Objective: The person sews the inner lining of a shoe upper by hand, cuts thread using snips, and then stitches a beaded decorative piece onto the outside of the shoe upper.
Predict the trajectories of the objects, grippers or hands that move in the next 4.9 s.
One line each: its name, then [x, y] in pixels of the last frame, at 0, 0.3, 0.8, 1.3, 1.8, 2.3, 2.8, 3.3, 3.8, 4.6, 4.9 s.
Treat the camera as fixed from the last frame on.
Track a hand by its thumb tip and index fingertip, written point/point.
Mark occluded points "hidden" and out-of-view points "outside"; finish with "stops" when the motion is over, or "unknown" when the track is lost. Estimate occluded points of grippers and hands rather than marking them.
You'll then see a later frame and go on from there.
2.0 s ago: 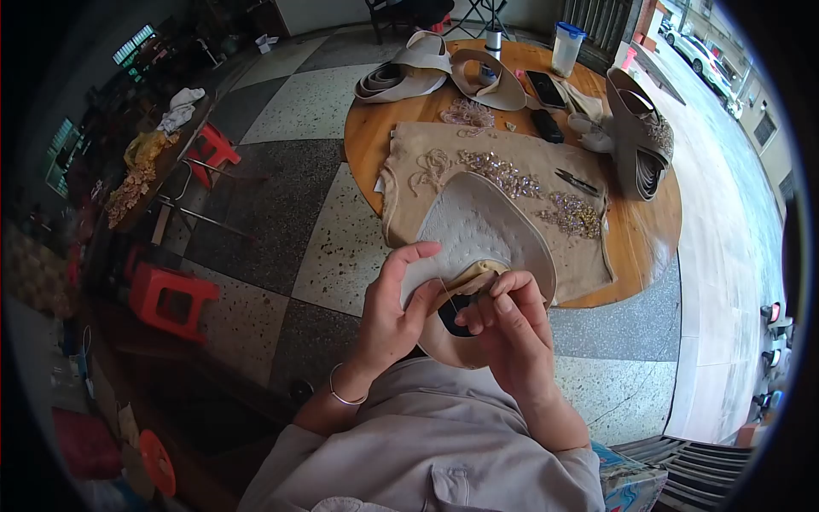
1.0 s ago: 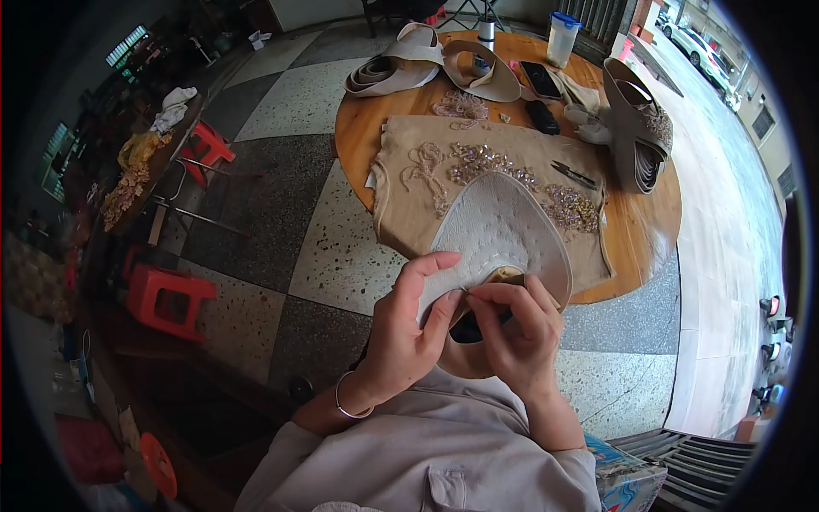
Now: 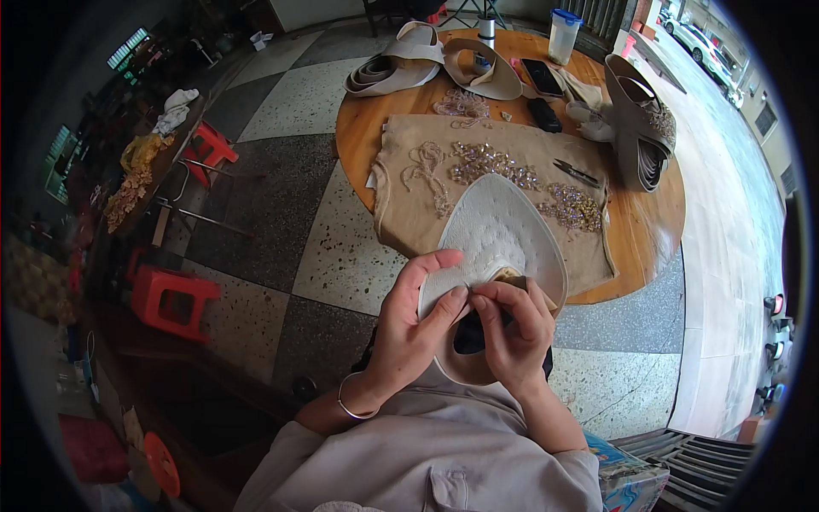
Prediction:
beige beaded shoe upper: [499, 250] [502, 252] [494, 253] [497, 250] [502, 256] [501, 258] [500, 260] [500, 264] [495, 264] [503, 273] [503, 272]
left hand: [461, 290]/[454, 258] [462, 293]/[460, 264] [452, 289]/[449, 257] [456, 295]/[447, 265] [469, 303]/[459, 270] [469, 304]/[462, 272] [472, 301]/[465, 270] [474, 302]/[467, 270] [466, 295]/[459, 257] [480, 314]/[474, 272] [480, 315]/[474, 273]
right hand: [479, 299]/[485, 292] [478, 297]/[488, 292] [496, 320]/[495, 304] [494, 325]/[492, 312] [487, 312]/[491, 297] [489, 307]/[494, 296] [489, 301]/[494, 297] [496, 304]/[496, 299] [489, 310]/[491, 294] stops

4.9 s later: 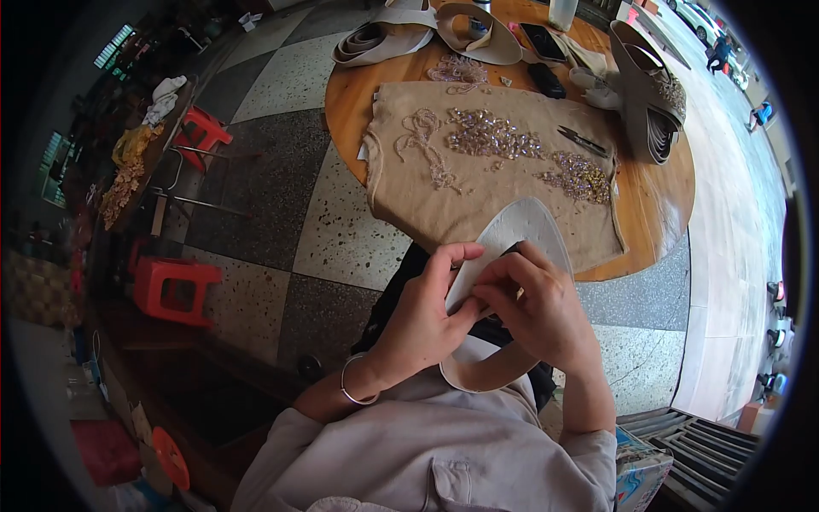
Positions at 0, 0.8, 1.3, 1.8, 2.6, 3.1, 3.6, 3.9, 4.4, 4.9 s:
beige beaded shoe upper: [505, 250] [502, 244] [506, 245] [489, 282] [506, 218] [513, 218] [514, 220] [515, 221] [521, 217] [523, 233]
left hand: [480, 298]/[473, 251] [481, 293]/[474, 249] [480, 296]/[473, 251] [487, 297]/[477, 253] [463, 284]/[442, 231] [467, 291]/[448, 239] [468, 288]/[451, 237] [471, 288]/[453, 235] [473, 280]/[470, 242] [479, 279]/[480, 253]
right hand: [488, 295]/[495, 281] [489, 283]/[495, 276] [482, 288]/[488, 276] [490, 268]/[495, 259] [499, 313]/[505, 304] [515, 277]/[521, 265] [512, 283]/[517, 271] [498, 290]/[509, 273] [504, 316]/[498, 323] [521, 354]/[514, 357]

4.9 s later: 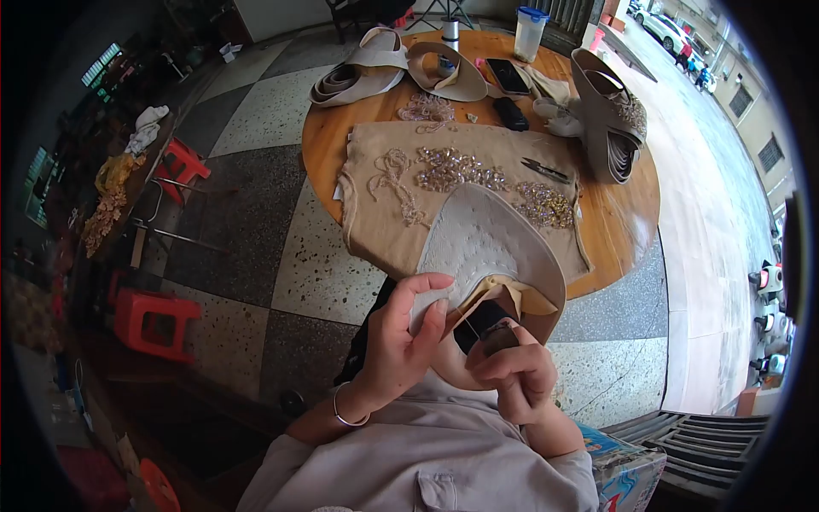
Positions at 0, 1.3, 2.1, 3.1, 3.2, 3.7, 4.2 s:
beige beaded shoe upper: [486, 262] [470, 241] stops
black thread snips: [545, 170] [512, 175] [486, 198] [526, 222] [526, 230] [539, 248] [526, 376]
left hand: [447, 306]/[447, 283] [463, 172]/[458, 171] [467, 173]/[463, 176] [453, 178]/[462, 180] [447, 184]/[459, 188] [454, 196]/[464, 202] [449, 174]/[457, 181]
right hand: [489, 369]/[482, 371] [507, 191]/[513, 187] [478, 208]/[488, 205] [494, 230]/[490, 222] [494, 241]/[489, 231] [499, 247]/[511, 232] [531, 422]/[495, 390]

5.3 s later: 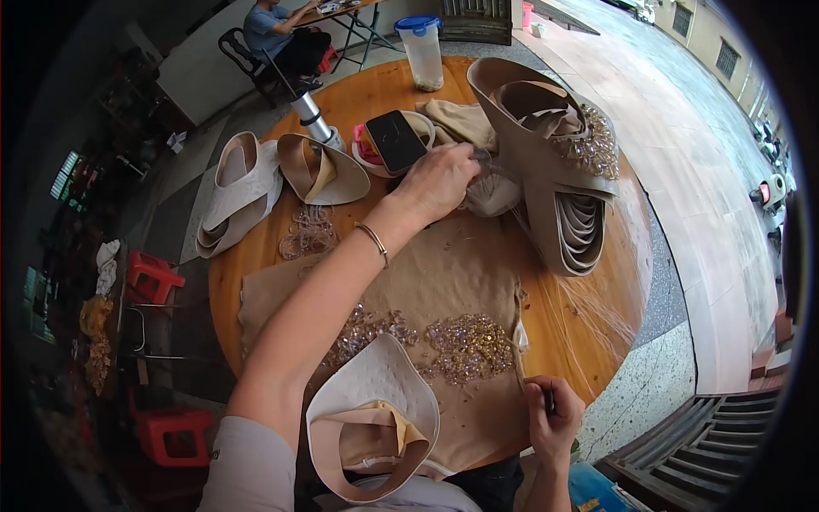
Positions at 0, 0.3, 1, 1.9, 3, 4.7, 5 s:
black thread snips: [549, 401] [550, 402] [548, 400] [463, 283] [473, 292] stops
needle with long white thread: hidden hidden hidden [225, 292] outside [200, 318] [71, 255]
left hand: [465, 175]/[468, 176] [473, 187]/[477, 188] [374, 244]/[379, 237] [99, 348]/[102, 339] unknown
right hand: [531, 387]/[533, 386] [531, 387]/[532, 385] [534, 383]/[533, 385] [477, 292]/[478, 281] [473, 242]/[474, 238] [341, 269]/[344, 268] [295, 237]/[302, 239]

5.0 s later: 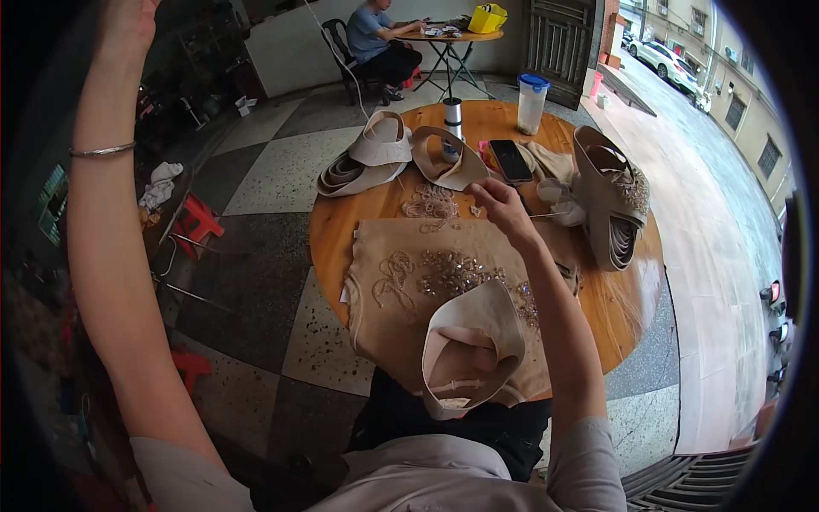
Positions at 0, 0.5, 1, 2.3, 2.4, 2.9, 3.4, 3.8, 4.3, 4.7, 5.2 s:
needle with long white thread: [358, 96] [671, 284] [673, 217] [620, 390] [621, 396] [665, 393] [703, 387] [686, 379] [597, 421] [485, 415] [476, 386]
right hand: [474, 187]/[471, 192] [676, 179]/[646, 176] [709, 244]/[679, 239] [663, 326]/[638, 326] [675, 334]/[648, 336] [709, 362]/[720, 336] [751, 405]/[744, 410] [754, 374]/[740, 372] [712, 390]/[706, 391] [469, 472]/[453, 453] [531, 423]/[568, 384]

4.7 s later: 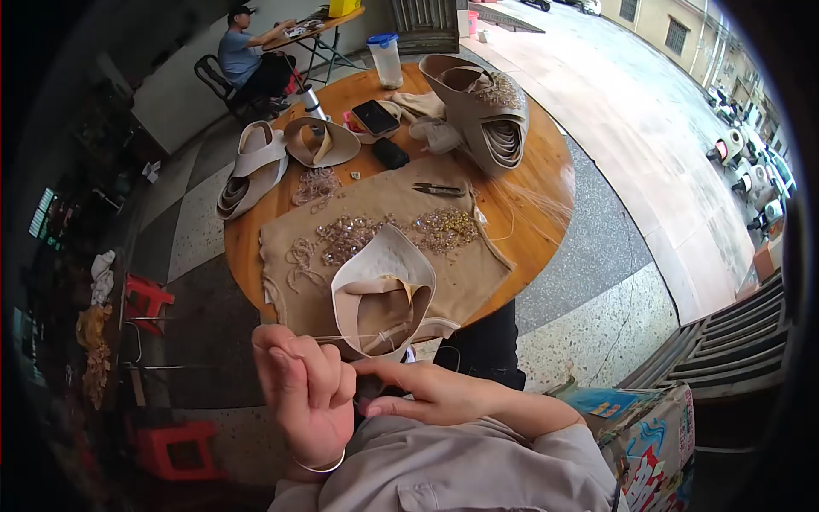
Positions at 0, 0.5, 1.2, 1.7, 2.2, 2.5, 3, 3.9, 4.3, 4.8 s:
beige beaded shoe upper: [383, 289] [383, 289] [383, 289] [383, 289] [392, 308] [405, 296] [361, 313] [366, 337] [376, 339] [384, 340]
needle with long white thread: [346, 337] [329, 312] [296, 350] [380, 364] [436, 368] [438, 390] [422, 386] [399, 380] [401, 380] hidden
left hand: [267, 351]/[289, 350] [177, 342]/[181, 341] [216, 401]/[230, 403] [305, 362]/[314, 359] [341, 329]/[345, 312] [396, 387]/[395, 368] [326, 341]/[341, 320] [363, 355]/[365, 335] [364, 355]/[369, 340] [364, 357]/[372, 337]
right hand: [375, 404]/[362, 391] [418, 336]/[438, 283] [394, 373]/[393, 365] [751, 283]/[744, 275] [371, 273]/[380, 257] [396, 286]/[398, 260] [374, 327]/[377, 303] [392, 344]/[381, 344] [395, 352]/[383, 349] [397, 350]/[385, 348]

